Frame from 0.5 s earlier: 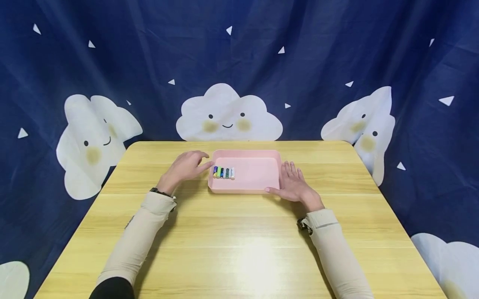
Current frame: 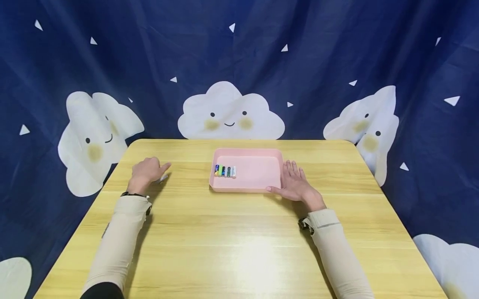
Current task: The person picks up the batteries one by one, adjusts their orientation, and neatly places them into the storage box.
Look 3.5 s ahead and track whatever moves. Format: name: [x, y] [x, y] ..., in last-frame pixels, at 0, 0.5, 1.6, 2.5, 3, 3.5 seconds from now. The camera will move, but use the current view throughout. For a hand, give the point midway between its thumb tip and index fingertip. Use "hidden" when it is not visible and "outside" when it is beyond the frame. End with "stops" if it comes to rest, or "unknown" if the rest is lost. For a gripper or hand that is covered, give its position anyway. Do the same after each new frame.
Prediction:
pale gray battery: [163, 178] hidden hidden [223, 159] [233, 165] [236, 169]
left hand: [162, 170] [158, 175] [181, 168] [223, 161] [232, 171] [233, 176]

